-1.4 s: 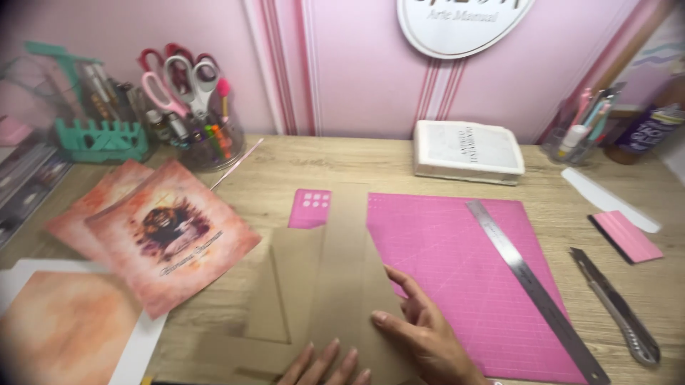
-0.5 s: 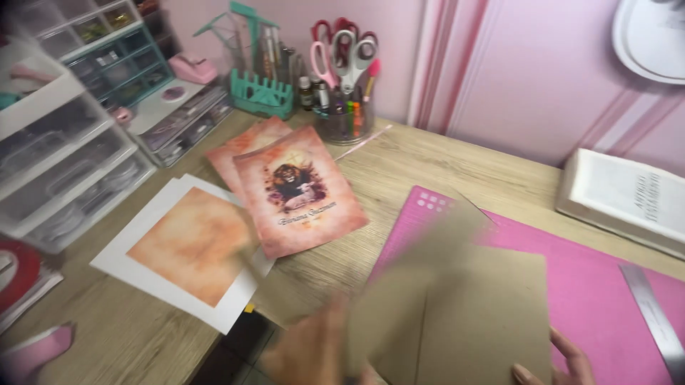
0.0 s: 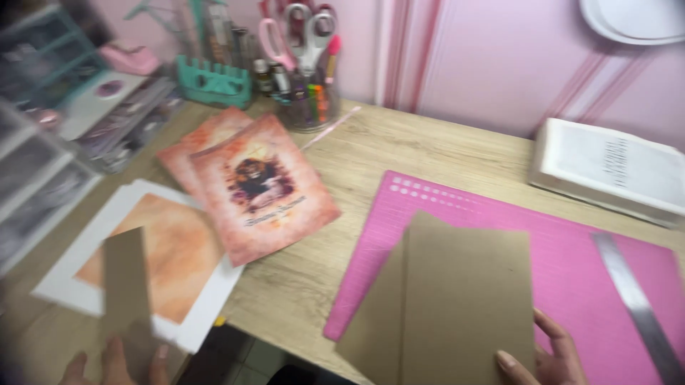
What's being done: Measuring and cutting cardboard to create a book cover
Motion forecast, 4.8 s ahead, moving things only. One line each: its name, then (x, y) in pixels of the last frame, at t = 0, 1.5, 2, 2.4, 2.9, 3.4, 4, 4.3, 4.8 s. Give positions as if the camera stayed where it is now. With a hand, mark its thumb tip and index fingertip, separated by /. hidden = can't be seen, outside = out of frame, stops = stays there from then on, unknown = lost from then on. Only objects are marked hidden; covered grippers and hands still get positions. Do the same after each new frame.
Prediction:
brown cardboard panel: (468, 315) (488, 314) stops
brown cardboard panel: (380, 321) (199, 255) stops
steel ruler: (640, 310) (640, 310) (640, 310) (640, 310) outside (684, 259) (559, 269) (561, 278) (561, 278)
right hand: (501, 362)/(529, 314) (513, 352)/(553, 303) (566, 370)/(589, 332) outside outside (672, 330)/(678, 293) (663, 268)/(653, 242) outside outside

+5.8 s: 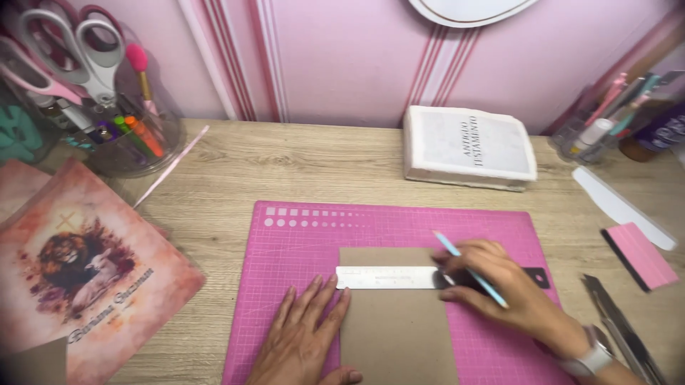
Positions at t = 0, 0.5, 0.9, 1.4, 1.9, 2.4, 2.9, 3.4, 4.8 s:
light blue pencil: (471, 269) (487, 271) (486, 270) (485, 268) (483, 263) (482, 264) (494, 249) (483, 245) (482, 246)
left hand: (362, 378)/(347, 291) outside/(349, 288) outside/(349, 288) (367, 379)/(348, 282) (353, 325)/(351, 285) (345, 311)/(353, 282) (342, 314)/(355, 282) (355, 325)/(352, 283) (339, 306)/(352, 281)
right hand: (447, 296)/(447, 277) (456, 291)/(462, 280) (456, 288)/(463, 278) (453, 285)/(462, 274) (454, 279)/(461, 269) (453, 280)/(457, 268) (456, 247)/(441, 243) (446, 260)/(442, 256) (442, 258)/(443, 259)

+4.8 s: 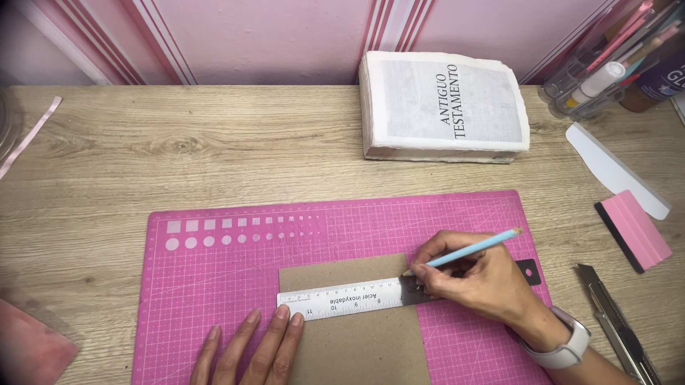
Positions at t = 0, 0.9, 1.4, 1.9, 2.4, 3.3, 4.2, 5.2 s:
left hand: (282, 353)/(297, 316) (286, 355)/(296, 315) (283, 347)/(296, 314) (282, 350)/(296, 315) (301, 365)/(298, 317) (288, 357)/(296, 316) (283, 352)/(296, 317) (283, 353)/(297, 317)
right hand: (413, 270)/(414, 270) (413, 269)/(410, 269) (412, 269)/(411, 269) (412, 270)/(409, 269) (426, 245)/(408, 244) (419, 276)/(421, 277) (418, 274)/(420, 276) (414, 271)/(417, 272)

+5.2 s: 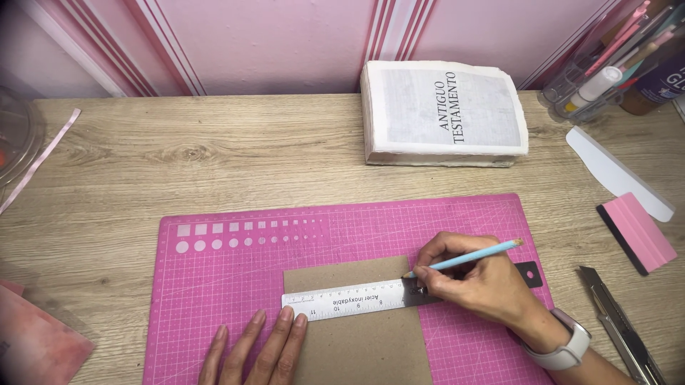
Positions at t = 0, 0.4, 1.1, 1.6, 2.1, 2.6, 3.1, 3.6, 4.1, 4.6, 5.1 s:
steel ruler: (413, 291) (413, 291) (414, 292) (440, 380) outside stops
light blue pencil: (463, 258) (464, 257) (472, 281) outside outside outside outside outside outside outside outside
left hand: (288, 353)/(301, 317) (293, 355)/(301, 316) outside/(300, 320) outside outside outside outside outside outside stops
right hand: (416, 273)/(419, 273) (416, 272)/(418, 272) (432, 308)/(428, 276) outside/(483, 377) outside outside outside outside outside outside outside

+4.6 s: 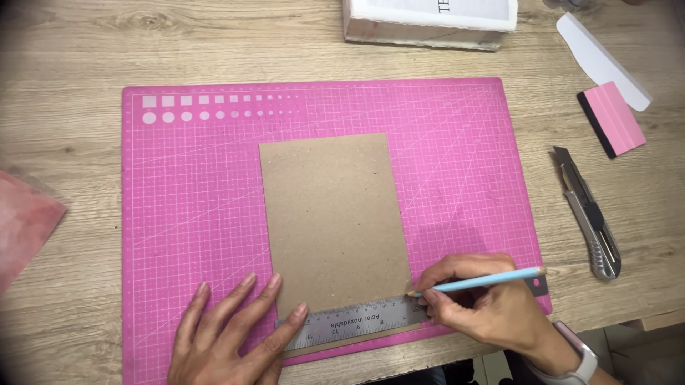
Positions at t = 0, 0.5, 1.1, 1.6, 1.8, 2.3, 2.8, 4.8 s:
steel ruler: (415, 309) (415, 309) (415, 309) (415, 309) (428, 304) (463, 210) (348, 152) (349, 216)
light blue pencil: (478, 281) (476, 283) (477, 283) (509, 265) (530, 298) (560, 284) (417, 229) (410, 298)
left hand: (279, 333)/(305, 310) (275, 332)/(305, 311) (277, 334)/(305, 309) (296, 361)/(303, 310) (323, 376)/(308, 304) (316, 351)/(301, 263) (311, 330)/(314, 287) (336, 182)/(325, 129)
right hand: (428, 296)/(416, 291) (423, 296)/(415, 293) (423, 294)/(417, 291) (458, 272)/(435, 261) (483, 322)/(484, 278) (496, 295)/(507, 237) (378, 232)/(372, 183) (483, 291)/(484, 277)

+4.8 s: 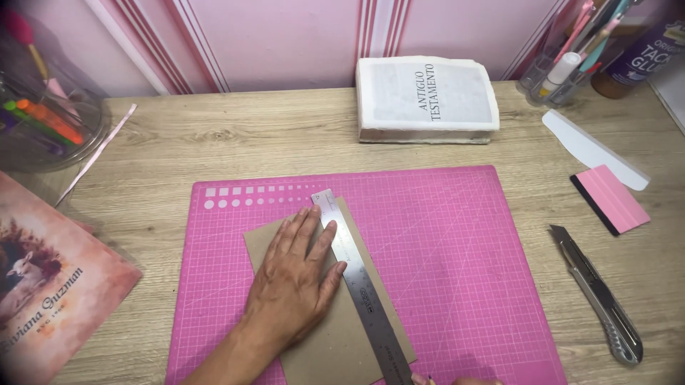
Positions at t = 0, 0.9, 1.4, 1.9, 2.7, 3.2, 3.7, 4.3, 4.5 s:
steel ruler: (363, 291) (359, 291) (358, 290) (361, 293) (363, 311) stops
light blue pencil: (431, 382) outside outside (469, 379) (539, 291) stops
grey utility knife: (597, 295) (597, 295) (597, 295) (597, 295) (595, 248) (358, 240) (354, 249) outside (459, 370)
left hand: (341, 265)/(334, 220) (352, 287)/(332, 222) (362, 308)/(332, 222) (375, 319)/(335, 224) (371, 336)/(330, 227) (370, 335)/(333, 224) (367, 329)/(333, 221) (372, 337)/(330, 225) (371, 342)/(330, 226)
right hand: (510, 378)/(511, 362) (519, 380)/(522, 372) unknown

